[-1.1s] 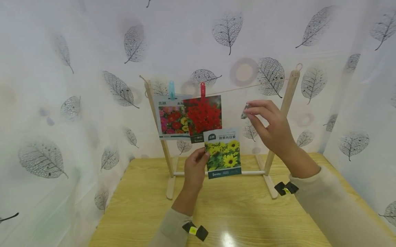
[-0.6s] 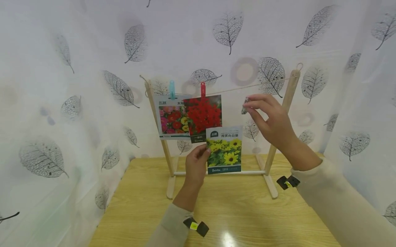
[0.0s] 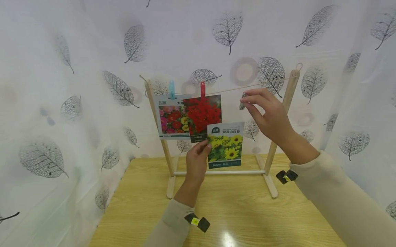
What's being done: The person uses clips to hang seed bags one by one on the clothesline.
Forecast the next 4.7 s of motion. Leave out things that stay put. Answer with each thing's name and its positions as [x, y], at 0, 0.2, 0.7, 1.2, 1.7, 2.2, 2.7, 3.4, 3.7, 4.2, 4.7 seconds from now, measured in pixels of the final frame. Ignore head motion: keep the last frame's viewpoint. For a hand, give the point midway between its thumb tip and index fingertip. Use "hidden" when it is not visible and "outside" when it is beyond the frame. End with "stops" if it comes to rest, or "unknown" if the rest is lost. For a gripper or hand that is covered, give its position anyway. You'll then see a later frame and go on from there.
yellow sunflower seed packet: [225, 145] [226, 145] [227, 142] [228, 138] [229, 135] [230, 133] [230, 130] [230, 126] [231, 124] stops
gray clothespin: [243, 102] [242, 99] [239, 92] [237, 85] [236, 84] [235, 84] [234, 85] [233, 90] stops
left hand: [210, 143] [211, 142] [212, 140] [211, 136] [213, 133] [213, 130] [213, 128] [214, 123] [213, 121] stops
right hand: [244, 103] [243, 100] [241, 93] [241, 87] [239, 81] [239, 77] [236, 78] [233, 82] stops

